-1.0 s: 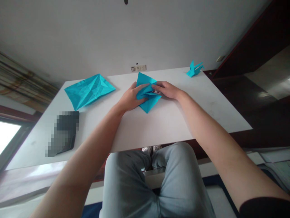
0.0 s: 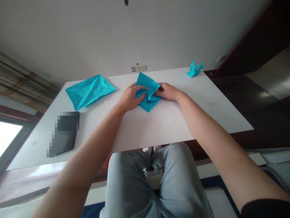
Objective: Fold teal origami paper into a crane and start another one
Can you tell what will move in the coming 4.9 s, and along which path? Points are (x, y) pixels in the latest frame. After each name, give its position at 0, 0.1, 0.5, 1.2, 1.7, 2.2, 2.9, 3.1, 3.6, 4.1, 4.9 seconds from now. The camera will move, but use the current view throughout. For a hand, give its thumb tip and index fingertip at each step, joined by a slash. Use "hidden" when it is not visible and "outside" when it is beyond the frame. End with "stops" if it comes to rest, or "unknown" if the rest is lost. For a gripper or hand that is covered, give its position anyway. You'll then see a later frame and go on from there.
left hand: (146, 93)/(147, 90) (146, 94)/(147, 92) (147, 94)/(147, 91) (148, 95)/(148, 96) (148, 100)/(148, 90) (147, 100)/(147, 87) (148, 99)/(146, 86) (148, 99)/(146, 87) (149, 102)/(151, 90) (149, 103)/(144, 77) (147, 98)/(146, 79)
right hand: (150, 96)/(150, 93) (151, 96)/(150, 93) (153, 94)/(151, 93) (150, 84)/(155, 92) (153, 91)/(152, 92) (155, 93)/(151, 92) (152, 93)/(149, 89) (149, 91)/(148, 89) (151, 83)/(153, 90) (151, 84)/(153, 90) (150, 95)/(153, 92)

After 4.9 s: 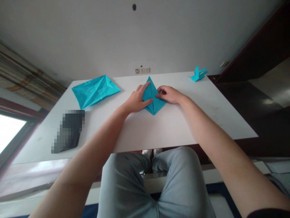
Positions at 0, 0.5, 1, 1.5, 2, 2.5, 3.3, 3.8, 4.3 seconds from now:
teal origami paper, partly folded: (153, 97) (152, 97) (153, 98) (154, 102) (154, 104) (150, 108) (149, 109) stops
left hand: (151, 101)/(151, 82) (139, 95)/(142, 89) (148, 99)/(148, 97) (152, 105)/(152, 88) (154, 100)/(152, 83) (142, 89)/(145, 86) (141, 84)/(141, 85) (148, 82)/(151, 89) (151, 84)/(150, 92)
right hand: (154, 97)/(157, 95) (156, 99)/(157, 90) (155, 99)/(159, 94) (156, 101)/(153, 88) (156, 102)/(151, 91) (151, 100)/(154, 99) (151, 103)/(153, 102) stops

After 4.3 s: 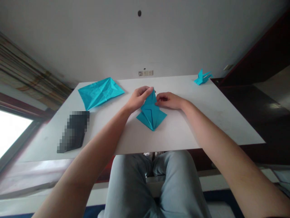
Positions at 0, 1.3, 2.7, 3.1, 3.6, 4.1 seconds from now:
teal origami paper, partly folded: (151, 111) (152, 112) (153, 112) (154, 109) (157, 103) (157, 99)
left hand: (155, 87)/(153, 95) (147, 91)/(149, 89) (153, 85)/(149, 93) (155, 100)/(148, 97) (152, 101)/(148, 101) (151, 99)/(147, 99)
right hand: (155, 105)/(158, 104) (155, 105)/(158, 104) (154, 105)/(156, 104) (155, 101)/(158, 101) (158, 99)/(160, 97) (156, 99)/(161, 96)

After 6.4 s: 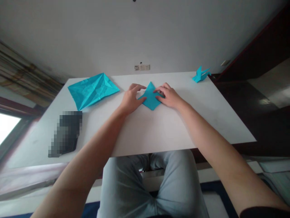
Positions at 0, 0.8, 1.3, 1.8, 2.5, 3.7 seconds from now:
teal origami paper, partly folded: (151, 97) (152, 98) (154, 99) (153, 97) (157, 103) (153, 99)
left hand: (144, 98)/(146, 89) (145, 98)/(150, 96) (144, 95)/(146, 88) (151, 103)/(152, 92) (158, 112)/(155, 109) (158, 111)/(146, 99)
right hand: (155, 97)/(153, 91) (151, 104)/(151, 95) (154, 93)/(156, 90) (160, 91)/(156, 89) (167, 104)/(162, 104) (158, 110)/(153, 98)

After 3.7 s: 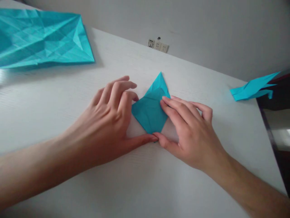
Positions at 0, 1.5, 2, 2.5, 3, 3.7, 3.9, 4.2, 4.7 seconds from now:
teal origami paper, partly folded: (153, 107) (157, 109) (155, 110) (156, 111) (157, 111) (160, 100) (159, 101) (161, 108) (160, 114)
left hand: (155, 134)/(140, 100) (149, 116)/(150, 102) (148, 116)/(154, 108) (148, 115)/(154, 108) (138, 124)/(144, 117) (150, 128)/(155, 106) (151, 129)/(150, 110) (158, 133)/(154, 96) (142, 119)/(152, 107)
right hand: (154, 132)/(156, 104) (164, 118)/(163, 93) (162, 117)/(159, 111) (161, 119)/(158, 109) (162, 121)/(166, 112) (153, 135)/(156, 100) (152, 138)/(159, 96) (151, 147)/(161, 95) (167, 116)/(175, 121)

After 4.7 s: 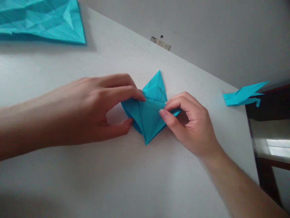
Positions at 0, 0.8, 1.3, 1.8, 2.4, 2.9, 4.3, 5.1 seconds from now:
teal origami paper, partly folded: (151, 109) (151, 118) (152, 108) (151, 107) (147, 117) (148, 123) (149, 125) (148, 127)
left hand: (131, 112)/(143, 102) (129, 102)/(133, 90) (132, 110)/(150, 101) (135, 119)/(154, 93) (135, 122)/(158, 91) (142, 136)/(166, 84) (140, 129)/(158, 107) (142, 156)/(157, 109)
right hand: (157, 111)/(166, 118) (160, 116)/(164, 98) unknown

